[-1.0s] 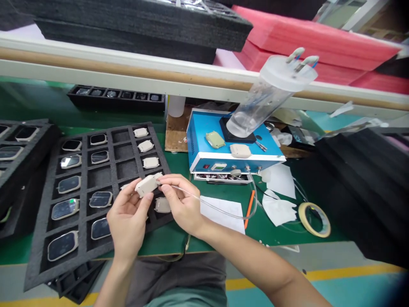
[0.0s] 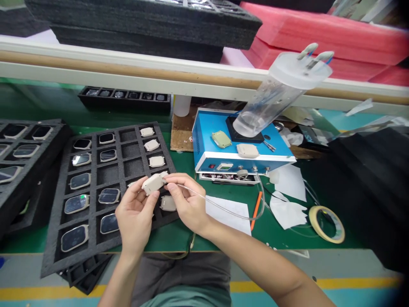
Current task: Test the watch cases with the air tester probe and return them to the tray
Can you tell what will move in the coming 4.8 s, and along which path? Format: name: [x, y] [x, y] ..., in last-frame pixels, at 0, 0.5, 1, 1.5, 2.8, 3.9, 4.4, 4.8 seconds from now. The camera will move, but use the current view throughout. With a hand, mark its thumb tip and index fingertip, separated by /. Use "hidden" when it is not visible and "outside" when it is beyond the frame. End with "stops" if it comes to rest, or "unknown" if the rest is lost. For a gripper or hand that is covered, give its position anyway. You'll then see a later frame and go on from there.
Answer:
air tester probe with clear tube: [169, 182] [169, 182] [169, 182] [169, 182] [172, 190] [168, 188] stops
beige watch case: [153, 183] [154, 184] [153, 184] [153, 183] [135, 169] stops
beige watch case: [109, 223] [109, 223] [109, 223] [109, 223] [109, 223] [150, 190] stops
left hand: [160, 190]/[148, 178] [160, 191]/[149, 179] [160, 190]/[148, 178] [160, 190]/[148, 178] [123, 188]/[120, 177] [157, 194]/[148, 188] stops

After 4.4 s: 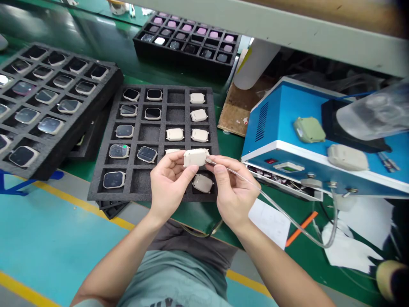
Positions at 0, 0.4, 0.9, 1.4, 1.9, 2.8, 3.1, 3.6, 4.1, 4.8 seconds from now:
beige watch case: [195, 158] [195, 157] [196, 157] [194, 155] [195, 152] [195, 152] [195, 153] [195, 153] [195, 153] [193, 149]
left hand: [202, 165]/[189, 155] [201, 165]/[189, 155] [202, 166]/[190, 155] [199, 164]/[190, 152] [200, 162]/[188, 149] [199, 162]/[187, 148] [199, 162]/[188, 149] [200, 162]/[188, 149] [200, 162]/[187, 149] [197, 152]/[185, 131]

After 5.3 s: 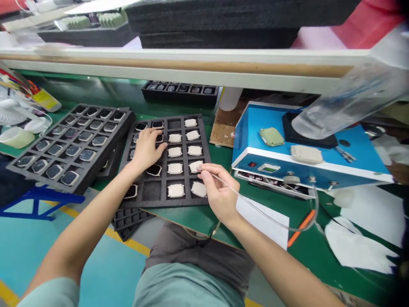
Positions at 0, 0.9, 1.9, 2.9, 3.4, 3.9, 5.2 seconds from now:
beige watch case: [153, 170] [187, 168] [190, 171] [188, 169] stops
left hand: [163, 145]/[162, 137] [189, 171]/[185, 168] [194, 176]/[192, 168] [194, 173]/[191, 166] stops

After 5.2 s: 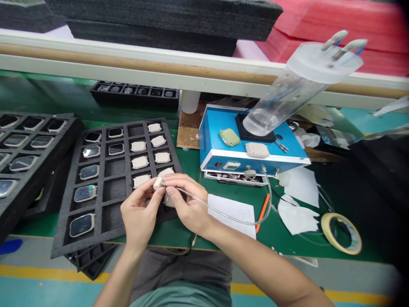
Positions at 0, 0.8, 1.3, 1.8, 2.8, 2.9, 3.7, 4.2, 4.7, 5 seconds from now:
beige watch case: [158, 182] [159, 183] [158, 182] [158, 183] [137, 136] stops
beige watch case: [116, 149] [116, 149] [116, 149] [116, 149] [116, 149] [116, 149] [115, 157] [145, 189] [153, 189] [153, 188]
right hand: [169, 187]/[163, 188] [170, 187]/[163, 187] [169, 186]/[163, 188] [169, 186]/[163, 188] [173, 188]/[168, 186] [174, 187]/[168, 186] [175, 187]/[171, 185] stops

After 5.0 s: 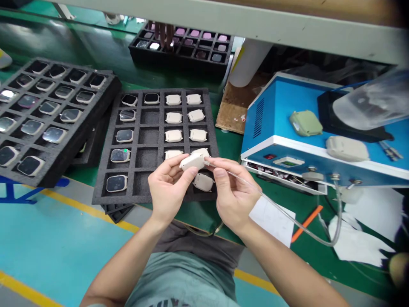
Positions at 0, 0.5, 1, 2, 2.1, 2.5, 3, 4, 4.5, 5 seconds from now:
left hand: [199, 167]/[190, 156] [200, 167]/[191, 156] [201, 168]/[190, 156] [199, 167]/[191, 156] [200, 168]/[190, 155] [198, 166]/[189, 154] [195, 163]/[185, 150] stops

